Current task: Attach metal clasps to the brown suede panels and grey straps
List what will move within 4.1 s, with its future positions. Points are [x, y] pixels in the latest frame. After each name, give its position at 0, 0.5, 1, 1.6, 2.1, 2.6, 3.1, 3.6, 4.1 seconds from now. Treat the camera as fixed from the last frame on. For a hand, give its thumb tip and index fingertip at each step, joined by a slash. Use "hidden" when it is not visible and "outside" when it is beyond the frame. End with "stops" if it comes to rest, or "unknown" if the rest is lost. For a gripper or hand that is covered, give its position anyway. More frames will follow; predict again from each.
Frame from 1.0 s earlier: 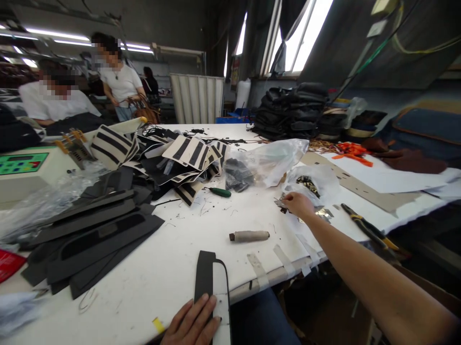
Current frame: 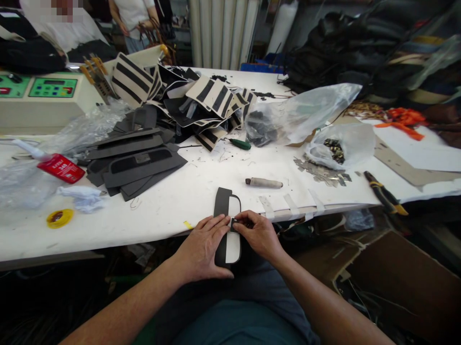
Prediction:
grey panel with white flap: [228, 228] [227, 227] [228, 227] [228, 226] [228, 225] [227, 224] [228, 227] [228, 227] [243, 254]
small metal clasp plate: [233, 224] [233, 222] [235, 225] [235, 226] [235, 225] [235, 227] [234, 227] [235, 226] [241, 254]
tape-wrapped hand tool: [264, 183] [264, 183] [264, 183] [262, 182] [259, 203] [248, 208] [247, 215] [253, 244] [265, 239]
left hand: [233, 277]/[235, 225] [232, 277]/[235, 224] [232, 275]/[235, 225] [234, 269]/[235, 227] [234, 265]/[235, 226] [234, 265]/[234, 224] [232, 266]/[233, 222] [236, 269]/[234, 226] [235, 260]/[231, 260]
right hand: [234, 224]/[234, 222] [235, 223]/[234, 220] [237, 223]/[236, 220] [254, 187]/[254, 176] [261, 178]/[261, 194] [236, 195]/[243, 209] [236, 205]/[241, 218] [237, 242]/[242, 244] [266, 251]/[261, 252]

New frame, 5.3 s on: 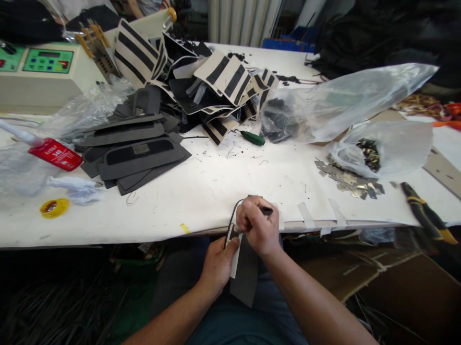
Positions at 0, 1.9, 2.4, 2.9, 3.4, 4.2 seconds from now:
grey panel with white flap: [243, 254] [211, 182] [215, 179] [206, 169] [179, 152] [209, 157]
small metal clasp plate: hidden [215, 161] [215, 153] [200, 133] [170, 89] hidden
long beige tape strip: hidden hidden hidden [347, 194] [233, 88] [255, 131]
left hand: [241, 237]/[242, 247] [218, 163]/[209, 172] [212, 155]/[208, 160] [197, 133]/[197, 140] [159, 95]/[184, 96] [208, 102]/[215, 110]

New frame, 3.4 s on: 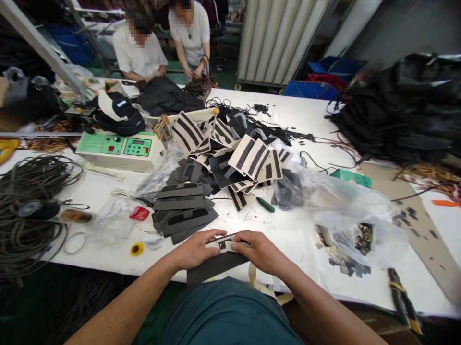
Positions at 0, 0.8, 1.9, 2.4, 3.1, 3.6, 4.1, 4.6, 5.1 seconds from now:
grey panel with white flap: [220, 257] [234, 253] [239, 255] [255, 236] [252, 223] stops
long beige tape strip: [253, 273] [261, 273] hidden [275, 268] [259, 260] [233, 229] [241, 238] [251, 249] [257, 267]
grey panel with black flap: [179, 202] [179, 202] [179, 202] [179, 202] [179, 202] [179, 202] [184, 191] [194, 218] [200, 233]
left hand: [220, 252]/[227, 235] [240, 246]/[242, 242] [245, 248]/[246, 250] [257, 228]/[255, 222] [239, 235]/[233, 218] [196, 198]/[196, 190] [182, 183]/[181, 179] [201, 201]/[208, 200] [215, 221]/[215, 216]
right hand: [233, 245]/[236, 251] [247, 246]/[246, 249] [249, 250]/[250, 255] [258, 246]/[254, 251] [236, 229]/[233, 227] [218, 211]/[221, 219] [211, 196]/[214, 202] [209, 204]/[210, 206] [217, 216]/[218, 219]

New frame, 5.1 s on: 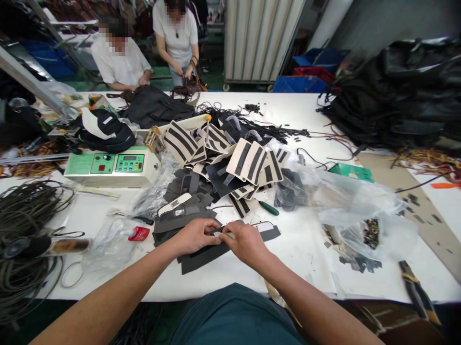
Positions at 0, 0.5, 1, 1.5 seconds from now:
long beige tape strip: [272, 290] [281, 298] hidden hidden
grey panel with black flap: [206, 252] [220, 248] [227, 245] [221, 247]
left hand: [221, 241]/[221, 234] [232, 242]/[231, 235] [236, 240]/[234, 238] [238, 236]/[234, 237]
right hand: [222, 235]/[224, 237] [235, 239]/[238, 242] [240, 243]/[243, 246] [235, 269]/[236, 274]

